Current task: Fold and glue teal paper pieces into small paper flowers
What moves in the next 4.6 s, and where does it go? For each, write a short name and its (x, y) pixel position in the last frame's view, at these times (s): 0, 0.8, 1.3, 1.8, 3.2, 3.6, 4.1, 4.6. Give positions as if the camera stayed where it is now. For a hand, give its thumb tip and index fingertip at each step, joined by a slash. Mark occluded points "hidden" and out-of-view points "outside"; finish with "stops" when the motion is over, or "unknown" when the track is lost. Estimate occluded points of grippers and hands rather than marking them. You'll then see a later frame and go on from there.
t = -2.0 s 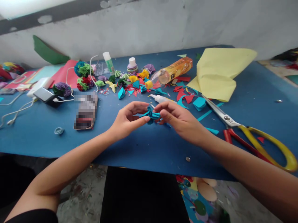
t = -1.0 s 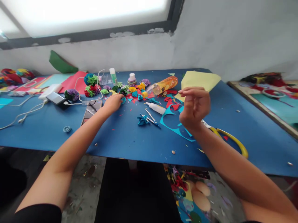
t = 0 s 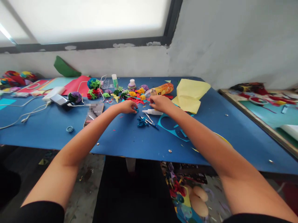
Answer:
teal folded paper petal: (136, 110) (142, 109) (142, 114) (142, 114) (141, 116) (141, 120) (145, 120) (144, 116)
left hand: (135, 112)/(137, 111) (143, 111)/(140, 111) (148, 120)/(144, 116) (148, 120)/(147, 117) (145, 119)/(144, 121) (149, 126)/(141, 126) (148, 127)/(142, 125) (146, 125)/(144, 121)
right hand: (146, 104)/(146, 101) (144, 114)/(144, 108) (143, 113)/(148, 113) (142, 114)/(151, 117) (143, 116)/(145, 119) (142, 120)/(145, 124) (146, 120)/(144, 123) (147, 118)/(146, 120)

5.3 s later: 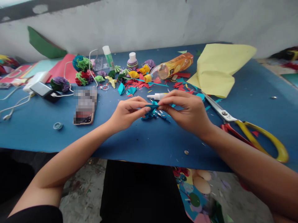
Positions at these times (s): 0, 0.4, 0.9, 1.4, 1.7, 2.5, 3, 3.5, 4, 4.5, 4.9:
teal folded paper petal: (153, 107) (154, 113) (155, 118) (155, 121) (151, 113) (150, 110) (158, 104) (155, 110) (159, 102) (151, 108) hidden
teal folded paper piece: (132, 90) (132, 90) (132, 90) (132, 90) (132, 90) (132, 90) (131, 87) (145, 92) (147, 107) (153, 114) (153, 113)
left hand: (153, 108)/(154, 111) (157, 118)/(149, 117) (148, 104)/(149, 107) (159, 122)/(153, 118) (153, 109)/(152, 113) (150, 108)/(151, 112) (135, 93)/(133, 90) (145, 98)/(140, 94) (147, 103)/(145, 102) (152, 111)/(150, 106) (150, 110)/(152, 111)
right hand: (158, 105)/(154, 107) (158, 109)/(153, 113) (160, 111)/(155, 116) (156, 113)/(149, 116) (151, 110)/(149, 107) (149, 110)/(151, 109) (158, 102)/(157, 104) (156, 105)/(155, 107) (160, 98)/(160, 99) (152, 107)/(152, 108) (153, 106)/(150, 106)

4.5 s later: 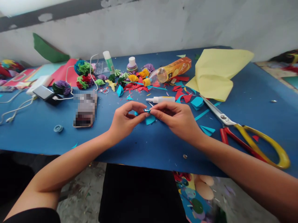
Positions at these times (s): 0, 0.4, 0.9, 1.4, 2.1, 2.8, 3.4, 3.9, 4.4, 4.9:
teal folded paper piece: (149, 118) (150, 117) (150, 118) (148, 117) (145, 123) (150, 122) (147, 116) (147, 108) (146, 114) (148, 117)
left hand: (149, 114)/(148, 110) (148, 114)/(150, 115) (147, 115)/(151, 115) (145, 114)/(150, 115) (154, 125)/(144, 125) (153, 122)/(145, 120) (120, 96)/(107, 86) (142, 112)/(140, 111) (149, 119)/(141, 112) (148, 122)/(145, 117)
right hand: (149, 111)/(150, 112) (150, 110)/(148, 110) (150, 113)/(149, 113) (152, 114)/(152, 117) (148, 121)/(147, 125) (155, 114)/(150, 120) (154, 110)/(151, 113) (154, 106)/(153, 108) (153, 111)/(151, 114) (156, 113)/(152, 115)

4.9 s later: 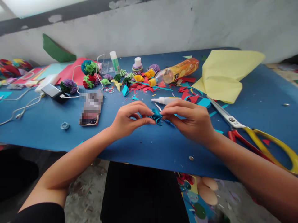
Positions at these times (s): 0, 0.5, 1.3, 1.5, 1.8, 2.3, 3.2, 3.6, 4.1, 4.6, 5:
teal folded paper piece: (157, 117) (156, 119) (158, 115) (158, 118) (158, 125) (159, 122) (157, 126) (157, 135) (149, 114) (155, 119) (156, 121)
left hand: (156, 123)/(152, 117) (159, 128)/(152, 121) (154, 118)/(157, 117) (157, 122)/(154, 121) (163, 133)/(152, 127) (157, 119)/(152, 111) (156, 118)/(156, 115) (162, 138)/(155, 130) (153, 111)/(147, 111) (154, 115)/(156, 119) (154, 120)/(156, 123)
right hand: (163, 113)/(159, 115) (163, 114)/(159, 117) (166, 111)/(161, 114) (165, 112)/(159, 116) (161, 119)/(157, 123) (165, 116)/(159, 120) (163, 117)/(158, 122) (159, 124)/(152, 127) (158, 112)/(155, 110) (158, 114)/(160, 116) (156, 118)/(155, 117)

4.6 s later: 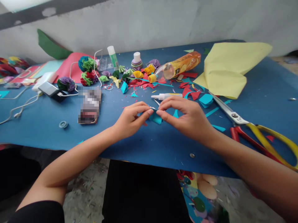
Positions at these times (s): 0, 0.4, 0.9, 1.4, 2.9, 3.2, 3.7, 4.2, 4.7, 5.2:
teal folded paper piece: (156, 116) (157, 119) (160, 122) (160, 123) (145, 100) (148, 106) (157, 112) (155, 111) (150, 108) (148, 107)
left hand: (154, 112)/(157, 117) (154, 117)/(156, 121) (144, 120)/(149, 105) (149, 121)/(151, 108) (143, 100)/(142, 105) (146, 105)/(148, 108) (152, 113)/(153, 116) (153, 113)/(157, 112) (152, 108)/(157, 109) (151, 108)/(154, 112)
right hand: (158, 111)/(160, 113) (156, 115)/(155, 114) (155, 115)/(157, 118) (156, 117)/(158, 119) (237, 59)/(222, 64) (183, 88)/(174, 91) (160, 113)/(156, 111) (160, 112)/(157, 113) (211, 93)/(172, 100) (294, 49)/(250, 62)

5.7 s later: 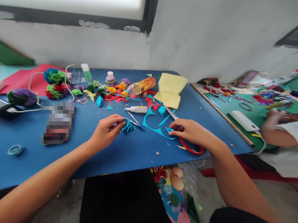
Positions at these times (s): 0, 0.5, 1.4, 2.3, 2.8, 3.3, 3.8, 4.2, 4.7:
teal folded paper piece: (126, 121) (124, 120) (124, 114) (127, 121) (128, 125) (126, 124) (124, 125) (127, 124) (129, 128)
teal paper cone petal: (170, 131) (169, 116) (116, 121) (115, 123) (120, 127) (124, 126) (123, 127) (128, 128) (131, 131)
left hand: (126, 122)/(128, 125) (125, 121)/(127, 123) (121, 116)/(124, 117) (121, 121)/(123, 122) (124, 121)/(127, 123) (125, 120)/(127, 124) (125, 123)/(128, 123) (126, 123)/(128, 128) (128, 127)/(130, 132)
right hand: (168, 131)/(170, 130) (169, 112)/(163, 112) (128, 119)/(124, 108) (133, 122)/(131, 120) (133, 121)/(129, 120) (130, 120)/(127, 120) (126, 131)/(124, 133) (127, 124)/(128, 122) (129, 124)/(128, 125)

